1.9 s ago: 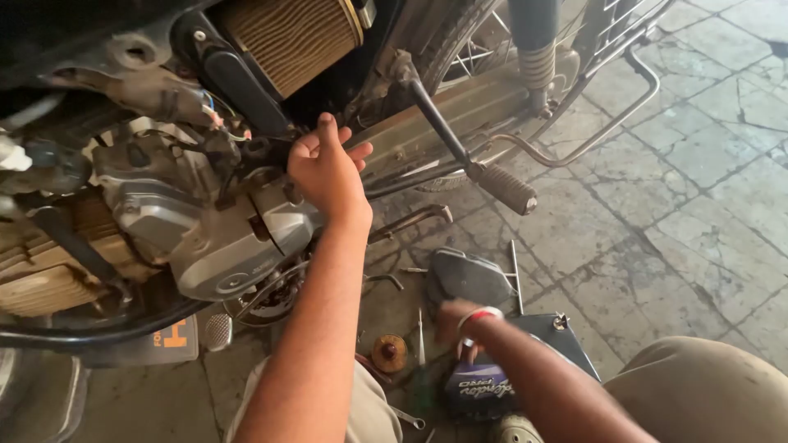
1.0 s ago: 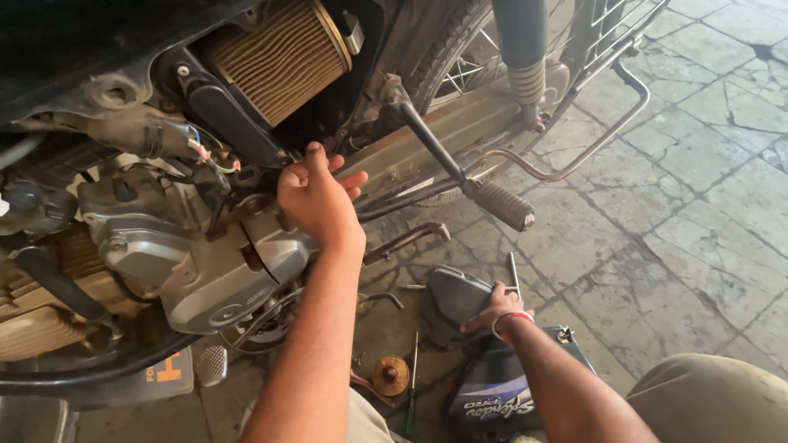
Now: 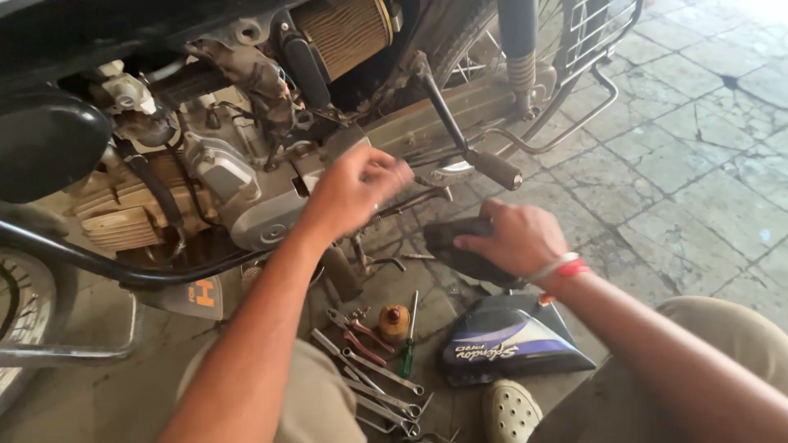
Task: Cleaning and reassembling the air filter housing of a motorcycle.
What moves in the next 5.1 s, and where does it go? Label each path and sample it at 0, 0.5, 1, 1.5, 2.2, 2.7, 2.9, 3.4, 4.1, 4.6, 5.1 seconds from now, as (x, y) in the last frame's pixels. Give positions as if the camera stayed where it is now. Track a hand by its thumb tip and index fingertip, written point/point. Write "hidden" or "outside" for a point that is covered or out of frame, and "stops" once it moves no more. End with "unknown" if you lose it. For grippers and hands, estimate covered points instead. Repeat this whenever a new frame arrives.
black plastic air filter cover: (465, 250) (408, 174) (454, 145) (446, 148) (428, 196) (422, 194) (415, 196) (402, 187) (441, 321) (408, 245) (372, 221)
brown cloth rag: hidden hidden hidden (456, 405) (456, 405) (456, 405) (456, 405) (456, 405) (456, 405) outside (408, 426)
left hand: (409, 174)/(391, 167) (379, 224)/(409, 200) (382, 216)/(435, 233) (445, 244)/(437, 218) (452, 271)/(433, 263) (468, 254)/(465, 241) (462, 257)/(462, 242) (426, 201)/(407, 210) (465, 267)/(440, 243) (354, 175)/(359, 172) (310, 165)/(307, 162)
right hand: (461, 242)/(491, 226) (455, 255)/(491, 226) (558, 195)/(500, 135) (511, 195)/(498, 135) (470, 224)/(446, 175) (481, 207)/(441, 173) (479, 204)/(438, 178) (461, 200)/(430, 173) (453, 204)/(441, 211) outside/(451, 432) (447, 410)/(425, 400)

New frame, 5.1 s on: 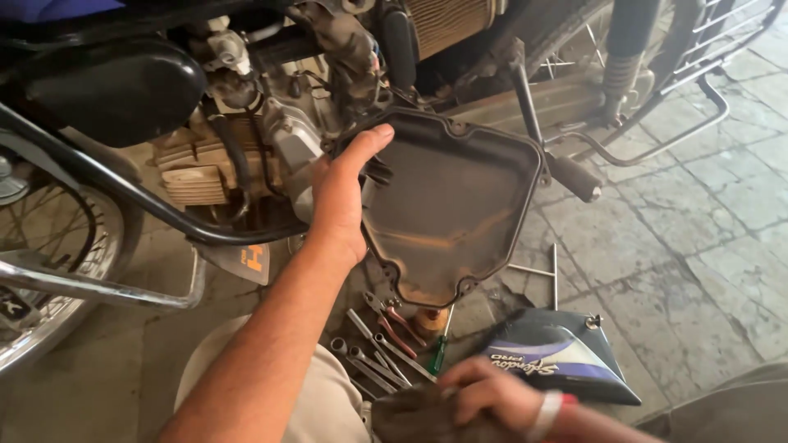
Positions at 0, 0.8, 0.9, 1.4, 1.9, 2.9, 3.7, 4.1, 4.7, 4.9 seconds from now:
black plastic air filter cover: (443, 203) (442, 177) (477, 185) (454, 160) (455, 147) (573, 196) (573, 215) (493, 174) (475, 171) (499, 173)
brown cloth rag: (425, 416) (571, 273) (486, 266) (549, 221) (453, 250) (516, 220) (509, 243) (499, 253) (556, 298) (512, 285)
left hand: (383, 134)/(377, 131) (390, 138)/(377, 124) (423, 158)/(412, 138) (403, 138)/(393, 113) (374, 132)/(364, 110) (426, 132)/(479, 136) (451, 143)/(488, 149) (382, 124)/(420, 124) (357, 110)/(407, 112) (370, 121)/(426, 119)
right hand: (467, 410)/(445, 394) (533, 376)/(533, 291) (439, 355)/(429, 316) (491, 257)/(499, 219) (424, 300)/(417, 261) (478, 269)/(479, 231) (476, 314)/(469, 271) (480, 292)/(462, 258) (469, 294)/(450, 256) (453, 320)/(430, 290)

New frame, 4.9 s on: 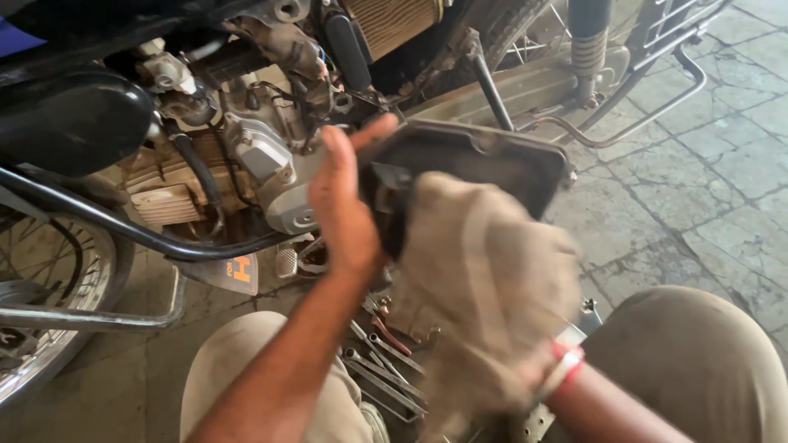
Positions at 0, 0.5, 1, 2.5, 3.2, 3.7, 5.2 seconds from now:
black plastic air filter cover: (458, 172) (453, 170) (419, 172) (425, 167) (409, 169) (412, 180) (449, 178)
brown cloth rag: (486, 283) (440, 252) (453, 276) (473, 220) (428, 253) (549, 244) (448, 268)
left hand: (317, 135)/(381, 124) (325, 142)/(385, 126) (286, 131)/(348, 116) (346, 125)/(392, 131) (281, 121)/(331, 120) (273, 114)/(325, 123) (291, 123)/(357, 128)
right hand: (432, 323)/(409, 294) (416, 318)/(398, 285) (427, 330)/(404, 313) (424, 243)/(428, 205) (419, 293)/(394, 279) (453, 272)/(447, 257) (401, 313)/(383, 303)

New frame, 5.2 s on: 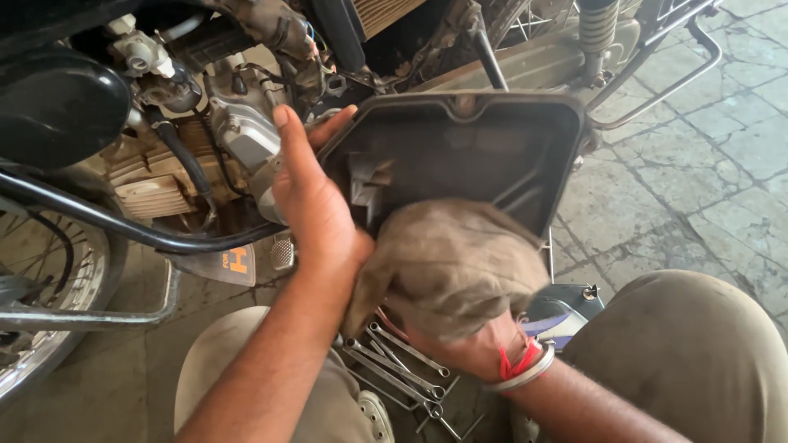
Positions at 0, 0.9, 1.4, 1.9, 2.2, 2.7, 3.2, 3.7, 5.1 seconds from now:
black plastic air filter cover: (449, 170) (375, 141) (398, 125) (397, 127) (407, 127) (373, 113) (392, 112) (385, 112) (405, 124)
brown cloth rag: (449, 265) (636, 215) (429, 294) (442, 278) (446, 263) (479, 299) (485, 266) (486, 256) (474, 295)
left hand: (279, 111)/(351, 117) (333, 117)/(368, 131) (354, 117)/(349, 151) (356, 120)/(357, 162) (360, 118)/(359, 160) (323, 100)/(323, 134) (346, 106)/(342, 147) (342, 105)/(340, 143) (357, 112)/(354, 148)
right hand: (400, 310)/(381, 300) (586, 239)/(619, 177) (369, 345)/(348, 302) (385, 279)/(400, 267) (431, 291)/(424, 277) (423, 334)/(414, 278) (429, 304)/(422, 265) (432, 287)/(426, 260) (404, 329)/(406, 268)

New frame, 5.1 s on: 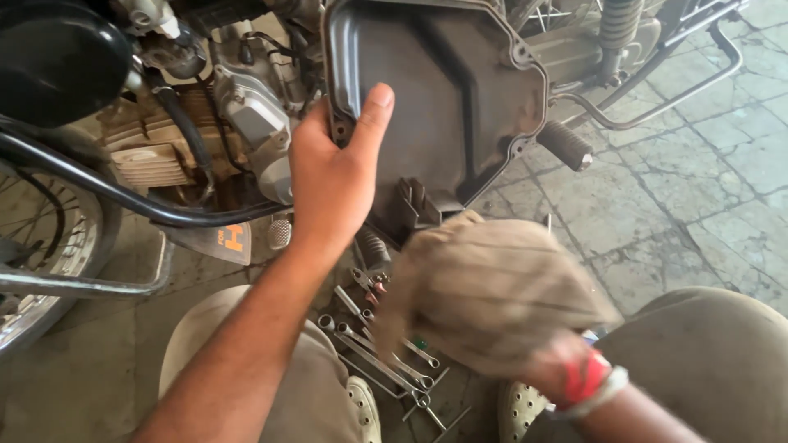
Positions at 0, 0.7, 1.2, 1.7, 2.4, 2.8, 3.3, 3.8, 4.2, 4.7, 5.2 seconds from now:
black plastic air filter cover: (431, 111) (445, 121) (428, 141) (448, 182) (451, 174) (445, 175) (477, 224) (478, 207) (443, 168) (485, 169) (495, 167)
brown cloth rag: (492, 293) (447, 273) (534, 289) (500, 226) (485, 224) (467, 241) (556, 183) (555, 185) (591, 195) (582, 183) (555, 210)
left hand: (383, 94)/(374, 133) (396, 114)/(388, 133) (384, 103)/(378, 121) (442, 153)/(437, 162) (437, 171)/(425, 176) (419, 154)/(406, 153) (467, 189)/(459, 174) (461, 172)/(455, 144) (402, 129)/(394, 121) (446, 146)/(437, 130) (452, 149)/(442, 118)
right hand: (417, 323)/(424, 260) (401, 298)/(392, 276) (490, 314)/(480, 284) (474, 270)/(454, 241) (464, 271)/(458, 230) (455, 274)/(429, 240) (527, 194)/(532, 183) (519, 196)/(527, 186) (621, 181)/(627, 154) (535, 179)/(548, 176) (526, 210)/(542, 179)

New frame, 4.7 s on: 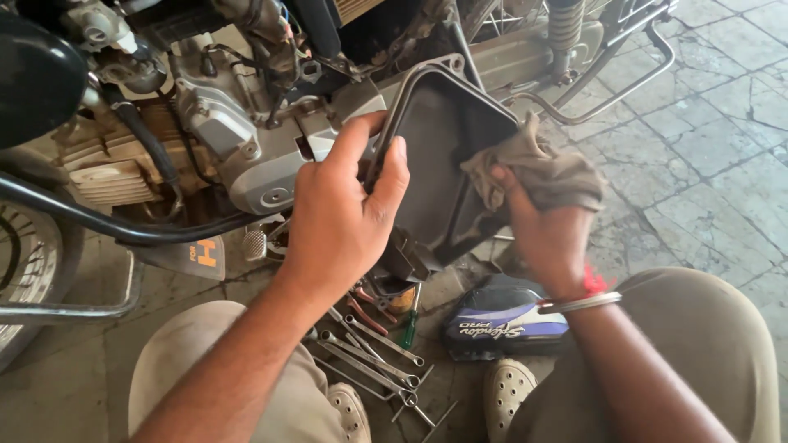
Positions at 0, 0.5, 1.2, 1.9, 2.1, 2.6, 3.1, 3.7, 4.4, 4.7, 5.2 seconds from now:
black plastic air filter cover: (443, 166) (452, 163) (463, 172) (416, 145) (417, 147) (410, 148) (412, 154) (417, 159) (414, 209) (418, 177) (428, 188)
brown cloth rag: (539, 175) (517, 202) (549, 165) (550, 198) (599, 184) (449, 243) (450, 242) (447, 249) (471, 202) (445, 234) (457, 234)
left hand: (403, 146)/(395, 130) (409, 148)/(398, 119) (428, 158)/(418, 135) (372, 126)/(361, 110) (370, 121)/(356, 104) (360, 124)/(349, 109) (368, 127)/(362, 100) (378, 142)/(371, 122) (417, 169)/(408, 144) (392, 148)/(391, 134) (407, 168)/(402, 168)
right hand: (496, 174)/(508, 170) (490, 205)/(503, 173) (523, 148)/(525, 152) (556, 192)/(554, 178) (581, 193)/(588, 166) (438, 280)/(428, 268) (437, 281)/(424, 271) (417, 265)/(412, 263) (431, 240)/(425, 214) (421, 267)/(407, 247) (441, 261)/(428, 245)

